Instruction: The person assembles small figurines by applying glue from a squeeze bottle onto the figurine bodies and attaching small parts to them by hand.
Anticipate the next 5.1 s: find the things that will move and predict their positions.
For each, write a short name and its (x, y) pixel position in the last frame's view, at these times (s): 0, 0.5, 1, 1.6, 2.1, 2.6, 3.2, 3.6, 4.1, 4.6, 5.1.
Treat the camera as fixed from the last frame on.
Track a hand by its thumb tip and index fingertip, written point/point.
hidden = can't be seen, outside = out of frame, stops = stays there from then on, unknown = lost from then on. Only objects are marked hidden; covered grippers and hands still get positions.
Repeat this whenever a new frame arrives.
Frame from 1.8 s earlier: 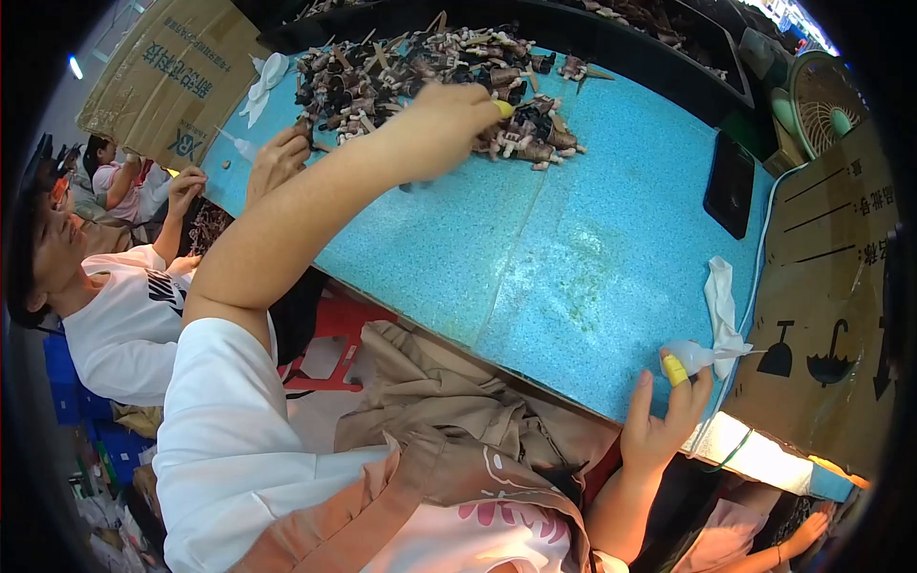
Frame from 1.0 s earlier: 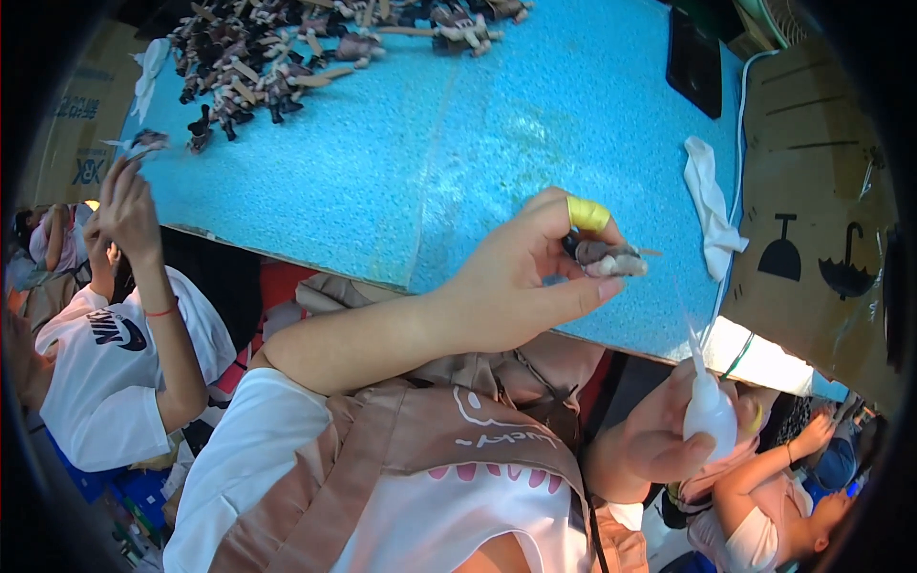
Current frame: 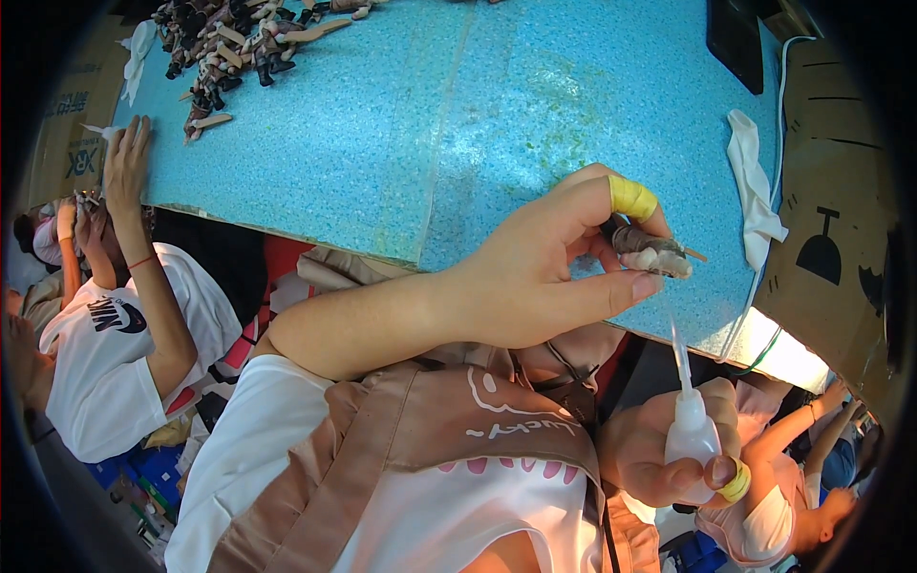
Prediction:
translucent glue squeeze bottle: (692, 444) (698, 443) (703, 439) (696, 433) (726, 272) (717, 252) stops
brown figurine with sword: (645, 249) (644, 246) (641, 243) (642, 242) (621, 227) (588, 197) (587, 215) (655, 301) (643, 313) stops
small gray figurine head piece: hidden hidden hidden hidden hidden hidden hidden (724, 350) (696, 325) (679, 326) (657, 342)
left hand: (644, 294)/(661, 236) (624, 285)/(650, 229) (628, 284)/(652, 225) (632, 280)/(654, 227) (617, 260)/(630, 199) (577, 215)/(592, 166) (573, 223)/(590, 178) (640, 335)/(668, 276) (620, 341)/(643, 290) (618, 344)/(641, 293) (619, 345)/(656, 288)
right hand: (683, 491)/(704, 453) (697, 487)/(719, 455) (702, 481)/(724, 458) (684, 467)/(712, 447) (689, 282)/(725, 253) (790, 339)/(810, 348) (812, 305)/(827, 295) (726, 374)/(746, 339) (665, 347)/(706, 330) (651, 345)/(690, 330) (634, 342)/(655, 346)

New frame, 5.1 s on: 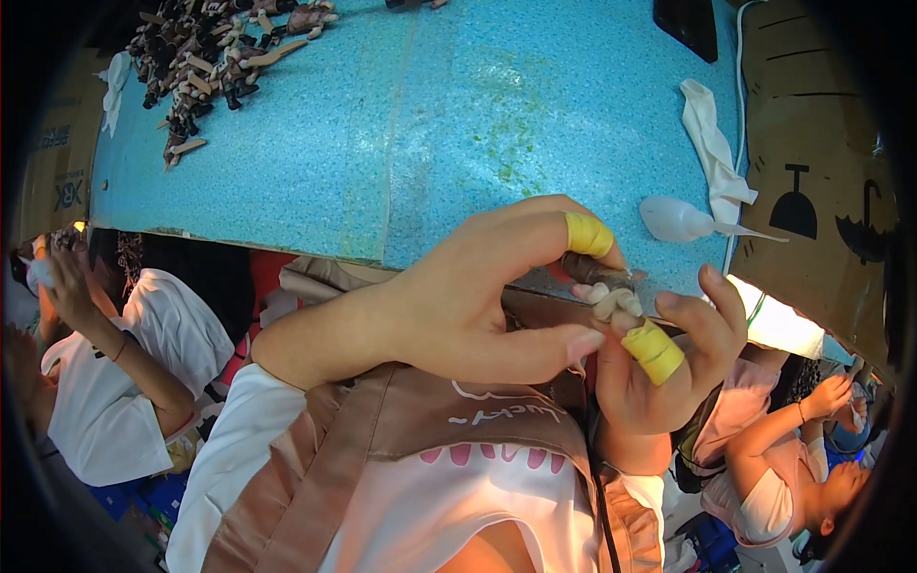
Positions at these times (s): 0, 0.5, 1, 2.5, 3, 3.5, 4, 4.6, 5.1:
brown figurine with sword: (602, 282) (586, 296) (581, 290) (613, 296) (619, 303) (619, 302) (617, 298) (613, 297) (590, 292)
small gray figurine head piece: (622, 314) hidden hidden (620, 264) (627, 273) (628, 271) (626, 268) (626, 266) (600, 304)
left hand: (582, 319)/(613, 260) (562, 311)/(597, 271) (555, 299)/(592, 259) (573, 362)/(607, 242) (576, 376)/(614, 253) (577, 374)/(612, 254) (572, 370)/(610, 250) (568, 367)/(618, 246) (590, 327)/(618, 210)
right hand: (602, 317)/(621, 318) (607, 314)/(624, 296) (604, 302)/(617, 290) (581, 359)/(633, 245) (597, 375)/(643, 250) (596, 370)/(643, 247) (592, 366)/(640, 248) (594, 370)/(633, 249) (581, 310)/(617, 275)

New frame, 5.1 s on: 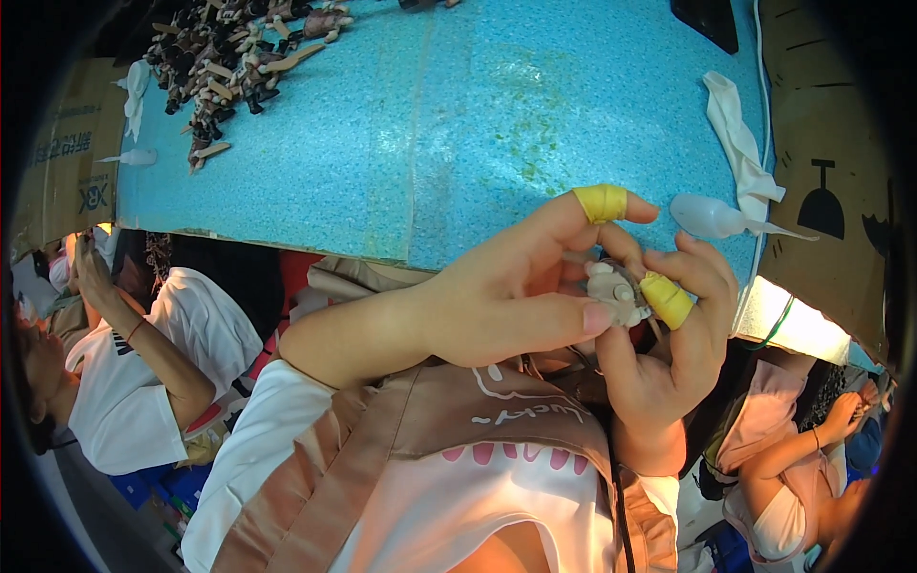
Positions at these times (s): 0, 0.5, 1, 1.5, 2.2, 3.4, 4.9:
translucent glue squeeze bottle: (706, 218) (706, 218) (725, 222) (716, 275) (710, 435) (690, 418) (713, 418)
brown figurine with sword: (613, 292) (574, 214) hidden hidden hidden hidden hidden
brown figurine with sword: hidden hidden hidden (505, 60) (632, 237) (627, 240) (623, 236)
left hand: (611, 329)/(642, 206) (580, 231)/(614, 150) outside (542, 66)/(527, 43) (623, 272)/(632, 215) (616, 269)/(626, 225) (614, 274)/(619, 204)
right hand: (605, 311)/(641, 275) (661, 309)/(717, 259) (644, 254)/(685, 207) (703, 286)/(741, 240) (707, 461)/(733, 434) (688, 454)/(714, 423) (747, 394)/(773, 363)

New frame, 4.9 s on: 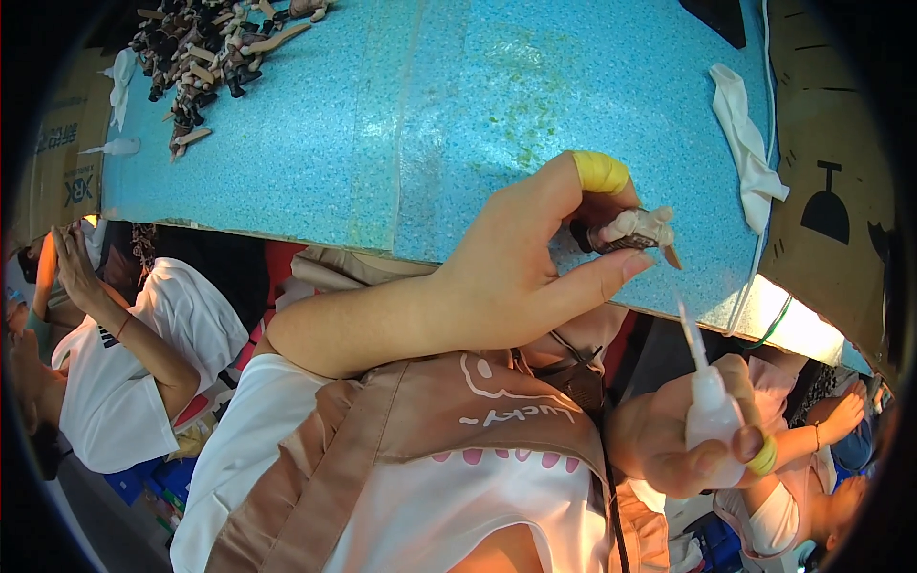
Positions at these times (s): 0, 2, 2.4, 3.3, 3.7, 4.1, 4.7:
translucent glue squeeze bottle: (714, 425) (720, 229) stops
brown figurine with sword: (628, 232) (650, 307) (638, 305) (627, 293) (617, 299) (621, 264) (639, 294)
small gray figurine head piece: hidden (700, 322) (682, 320) (620, 330) (638, 301) (654, 270) (652, 265)
left hand: (616, 272)/(625, 199) (621, 332)/(652, 289) (613, 333)/(646, 283) (600, 320)/(646, 272) (590, 314)/(637, 276) (605, 290)/(645, 232) (606, 375)/(636, 251)
right hand: (749, 401)/(775, 371) (670, 343)/(721, 332) (652, 342)/(699, 334) (626, 332)/(672, 305) (626, 321)/(654, 294) (611, 326)/(666, 282) (600, 363)/(669, 256)

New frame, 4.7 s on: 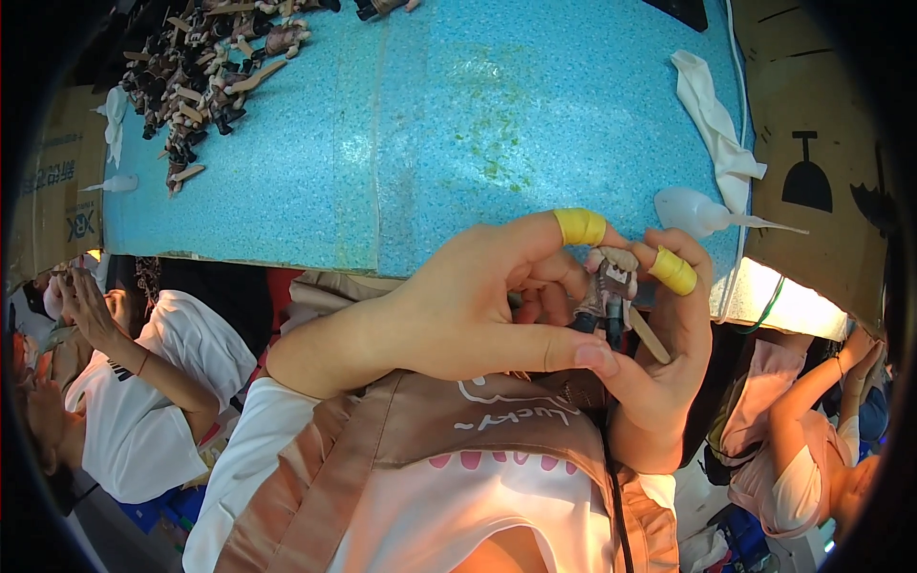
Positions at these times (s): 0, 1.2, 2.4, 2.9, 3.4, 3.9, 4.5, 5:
brown figurine with sword: (609, 289) (528, 468) (518, 469) (498, 483) (482, 478) (475, 447) (430, 28) hidden
small gray figurine head piece: (619, 259) (523, 457) (514, 456) (500, 474) (485, 465) (477, 429) hidden hidden
left hand: (581, 371)/(604, 247) (531, 509)/(534, 446) (517, 517)/(525, 456) (488, 527)/(510, 468) (473, 516)/(495, 444) (468, 494)/(480, 412) outside outside
right hand: (577, 360)/(637, 248) (535, 506)/(549, 432) (518, 506)/(551, 428) (493, 514)/(537, 448) (474, 516)/(509, 460) (476, 487)/(513, 398) (653, 217)/(732, 191) (645, 220)/(714, 193)

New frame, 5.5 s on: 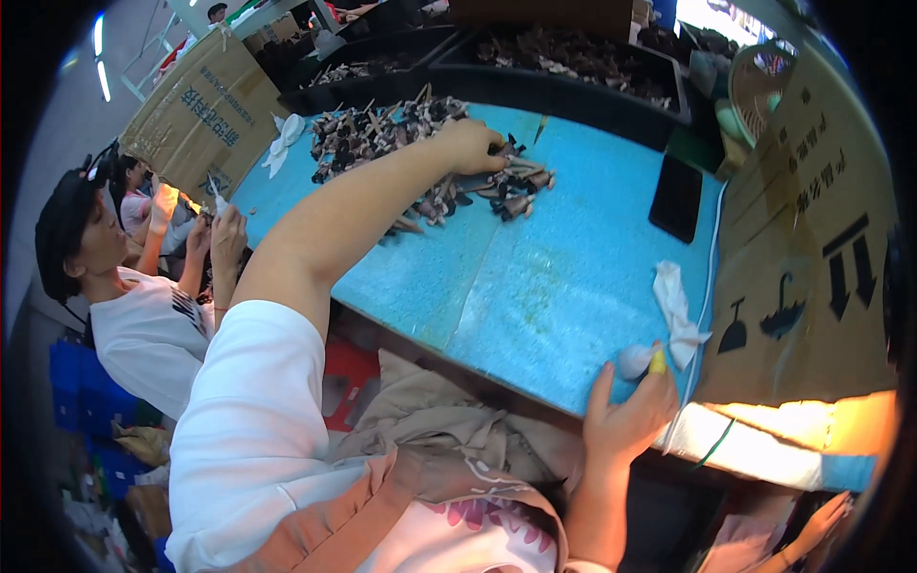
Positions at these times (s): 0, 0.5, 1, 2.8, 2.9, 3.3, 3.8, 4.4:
translucent glue squeeze bottle: (636, 361) (632, 357) (634, 365) (621, 465) (618, 467) (607, 466) stops
brown figurine with sword: (504, 149) (497, 174) (536, 276) (580, 373) (583, 374) (582, 376) stops
left hand: (505, 165)/(495, 145) (500, 201)/(490, 178) (526, 283)/(540, 268) (584, 389)/(605, 368) (585, 390)/(606, 369) (584, 396)/(606, 369) (582, 398)/(605, 372) (582, 400)/(605, 377)
right hand: (613, 365)/(659, 344) (621, 363)/(648, 346) (627, 370)/(647, 357) (639, 492)/(666, 457) (631, 494)/(658, 464) (604, 496)/(624, 481) (606, 493)/(621, 466) (611, 497)/(625, 471)

